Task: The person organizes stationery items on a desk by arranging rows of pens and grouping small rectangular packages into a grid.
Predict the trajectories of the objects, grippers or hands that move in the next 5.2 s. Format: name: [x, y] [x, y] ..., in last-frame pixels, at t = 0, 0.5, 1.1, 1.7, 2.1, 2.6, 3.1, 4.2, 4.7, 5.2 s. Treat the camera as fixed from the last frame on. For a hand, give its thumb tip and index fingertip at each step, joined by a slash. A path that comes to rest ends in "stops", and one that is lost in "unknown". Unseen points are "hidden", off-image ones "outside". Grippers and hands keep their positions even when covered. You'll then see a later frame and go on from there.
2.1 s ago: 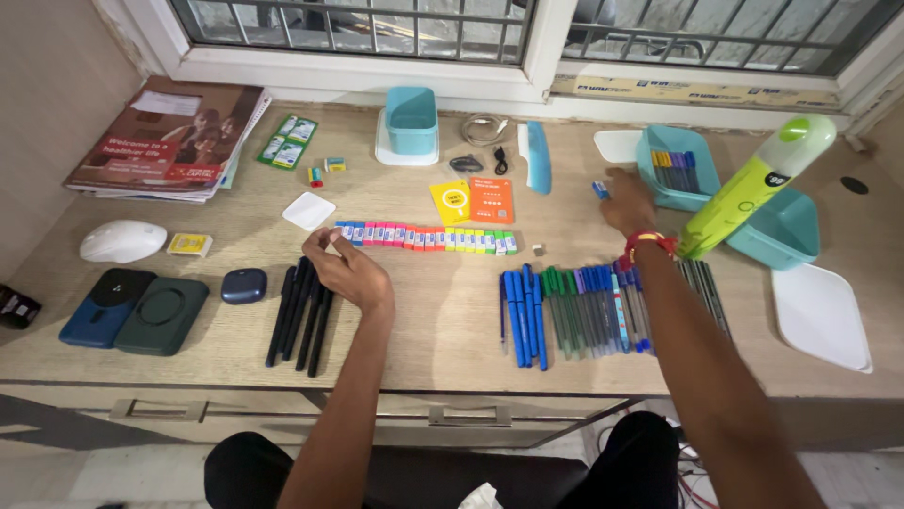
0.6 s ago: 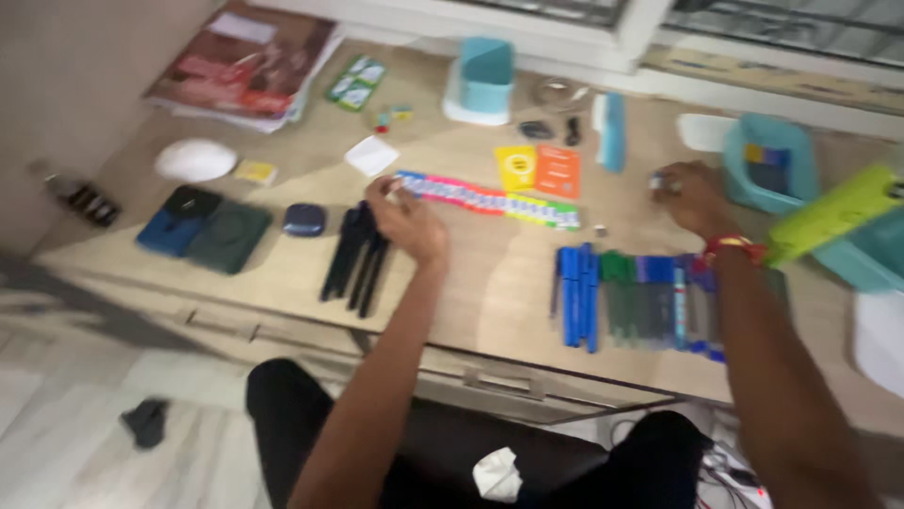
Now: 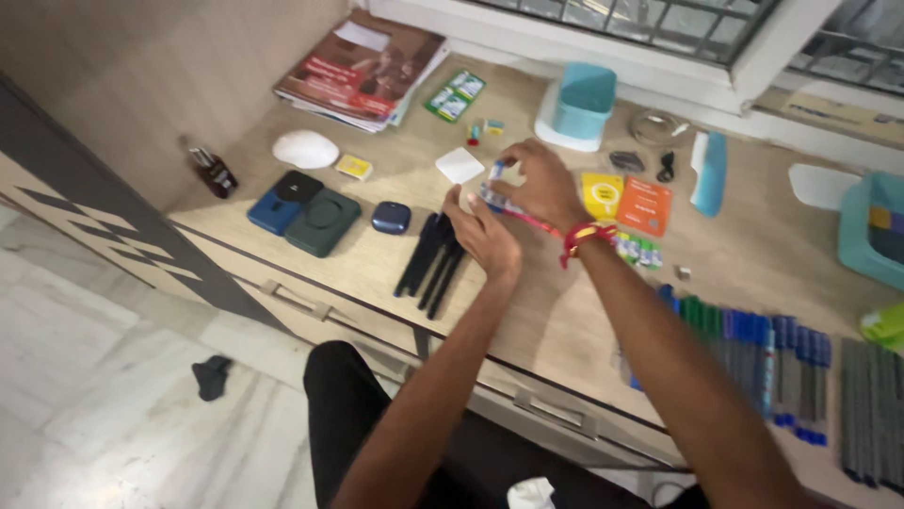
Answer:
blue-sleeved eraser: [497, 170] [471, 186] [479, 190] stops
small white square lid: [459, 165] [459, 165] [459, 165] [454, 159] [559, 132] [798, 253] hidden [808, 271] stops
blue comb: [710, 174] [710, 174] [710, 174] [710, 174] [710, 174] [710, 174] [710, 174] [763, 177] [763, 192] [763, 192]
orange card: [644, 206] [644, 206] [644, 206] [644, 206] [644, 206] [644, 206] [644, 206] [644, 206] [643, 209] [695, 236]
left hand: [471, 194]/[456, 187] [473, 188]/[458, 182] [476, 190]/[465, 186] [483, 191]/[474, 190] [479, 193]/[472, 191] [482, 191]/[477, 194] [487, 191]/[481, 193] [492, 191]/[485, 188] [505, 193]/[503, 191] [512, 191]/[512, 191]
right hand: [490, 189]/[503, 165] [472, 198]/[477, 181] [486, 159]/[490, 150] [455, 182]/[476, 163] [563, 139]/[567, 123] [806, 254]/[829, 249] [782, 229]/[804, 201] [752, 221]/[771, 202] [661, 225]/[656, 208] [705, 245]/[707, 235]

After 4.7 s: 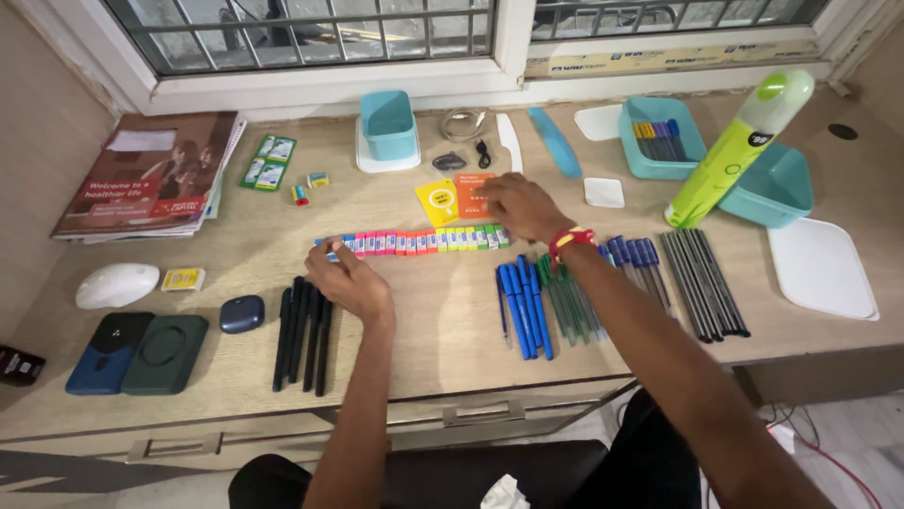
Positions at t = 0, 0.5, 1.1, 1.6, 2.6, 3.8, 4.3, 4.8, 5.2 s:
orange card: [476, 197] [523, 201] [544, 194] [555, 203] stops
yellow card: [438, 202] [438, 202] [438, 202] [448, 207] [493, 206] stops
left hand: [338, 244]/[336, 243] [340, 240]/[343, 239] [340, 242]/[342, 244] [339, 245]/[340, 243] [359, 243]/[323, 236] [384, 413]/[373, 353] [395, 412]/[381, 348] [469, 331]/[455, 286] [465, 325]/[451, 286]
right hand: [490, 206]/[481, 194] [529, 208]/[527, 199] [534, 199]/[527, 182] [478, 218]/[445, 204] [490, 260]/[485, 212] [590, 294]/[590, 267] [661, 255]/[661, 228] [646, 178]/[647, 168] [636, 166]/[638, 159]

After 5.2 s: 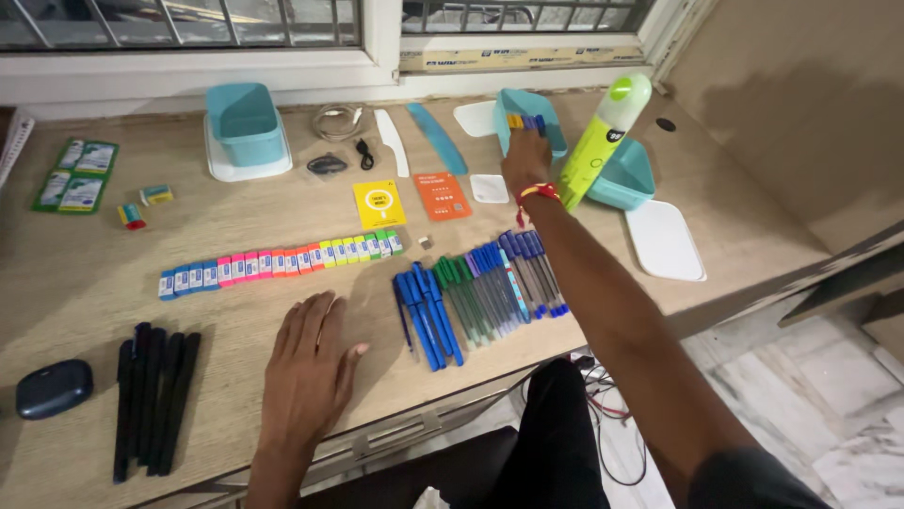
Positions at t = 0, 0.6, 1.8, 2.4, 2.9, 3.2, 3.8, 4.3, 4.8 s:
green-sleeved eraser: hidden hidden hidden hidden [591, 175] [406, 231] [392, 251] [400, 254] [388, 256]
left hand: [361, 345]/[339, 304] [365, 346]/[341, 301] [368, 355]/[343, 312] [382, 350]/[357, 311] [362, 358]/[332, 322] [353, 359]/[322, 324] stops
right hand: [515, 155]/[516, 148] [636, 212]/[637, 201] [639, 190]/[640, 166] [614, 212]/[622, 210] [618, 171]/[609, 164] [415, 236]/[409, 193] [390, 268]/[386, 225] [420, 265]/[402, 226] [404, 262]/[389, 227]

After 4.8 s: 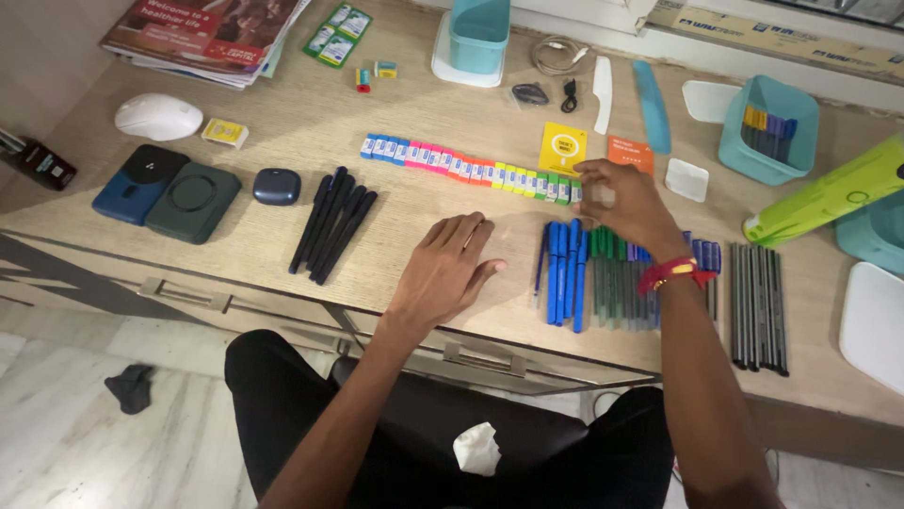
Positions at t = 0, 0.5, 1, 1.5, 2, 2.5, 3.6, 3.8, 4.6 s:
blue-sleeved eraser: [367, 146] [367, 146] [367, 146] [367, 146] [367, 146] [367, 146] [366, 168] [397, 199] [450, 216]
green-sleeved eraser: [576, 192] [571, 192] [558, 187] stops
bunch of black pens: [332, 225] [332, 225] [332, 225] [322, 226] [304, 216] [291, 211] [279, 208] stops
left hand: [502, 267]/[487, 228] [499, 265]/[485, 225] [460, 251]/[452, 218] [352, 227]/[355, 179] [331, 212]/[332, 163] [338, 198]/[319, 149] [363, 188]/[361, 163] [394, 217]/[392, 194] [413, 216]/[414, 183]
right hand: [577, 210]/[579, 169] [568, 211]/[572, 164] [558, 227]/[562, 194] [447, 304]/[443, 279] [442, 281]/[441, 256] [444, 278]/[444, 253] [446, 283]/[446, 258] [446, 283]/[447, 257] [453, 272]/[453, 247]

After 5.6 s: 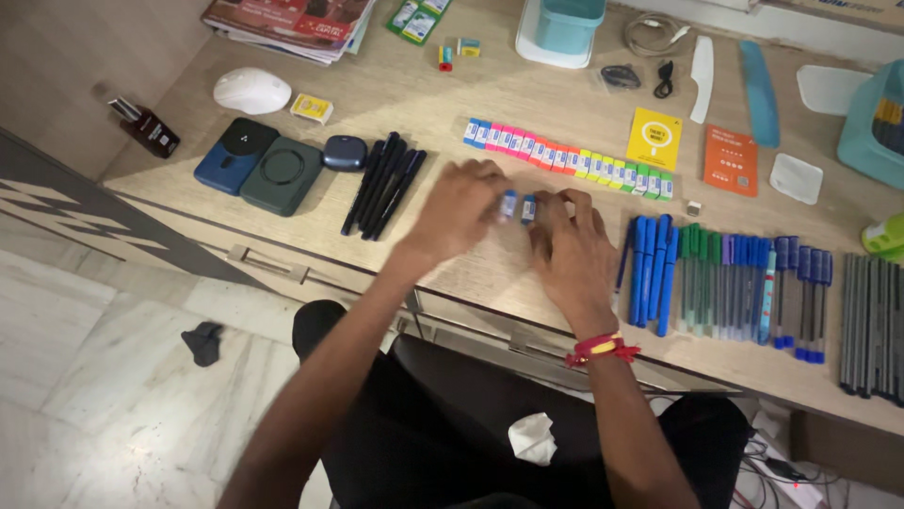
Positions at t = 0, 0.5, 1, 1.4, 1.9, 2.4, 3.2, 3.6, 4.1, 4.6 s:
blue-sleeved eraser: [472, 131] [472, 131] [472, 131] [472, 131] [464, 132] [512, 201] stops
blue-sleeved eraser: [483, 134] [483, 134] [483, 134] [483, 134] [483, 134] [483, 134] [483, 134] [483, 134] [477, 137] [504, 197]
left hand: [497, 216]/[507, 193] [517, 223]/[525, 191] [523, 228]/[524, 173] [452, 153]/[464, 121] [456, 148]/[468, 121] [505, 220]/[517, 190] [515, 227]/[524, 191] [466, 152]/[480, 111] [465, 147]/[472, 128] [495, 211]/[503, 187]
right hand: [533, 234]/[539, 197] [535, 233]/[544, 197] [536, 232]/[554, 189] [536, 234]/[559, 188] [536, 233]/[560, 190] [536, 231]/[555, 191] [533, 228]/[547, 194] [532, 230]/[558, 189] stops

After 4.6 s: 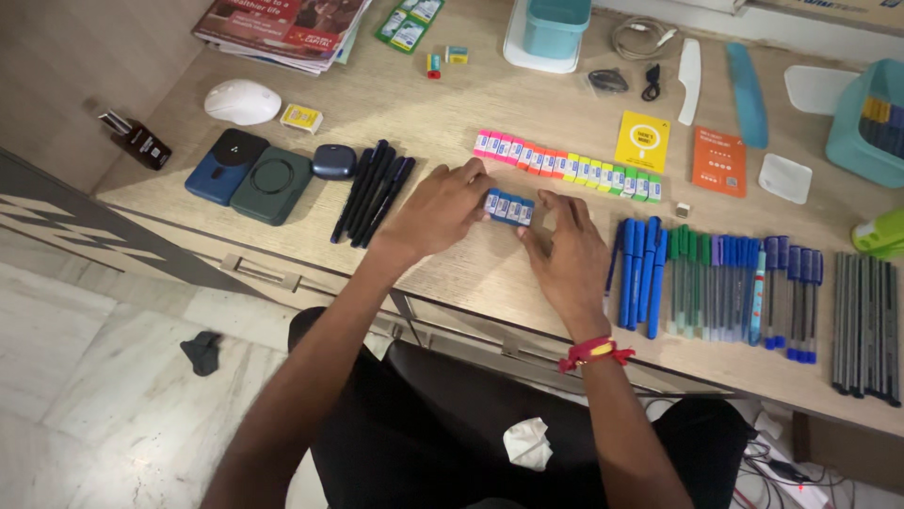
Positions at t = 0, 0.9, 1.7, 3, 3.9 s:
pink-sleeved eraser: [482, 144] [483, 142] [474, 231] [486, 229] [485, 229]
left hand: [484, 216]/[491, 192] [468, 156]/[478, 131] [461, 234]/[475, 210] [476, 244]/[481, 195] [487, 175]/[487, 147]

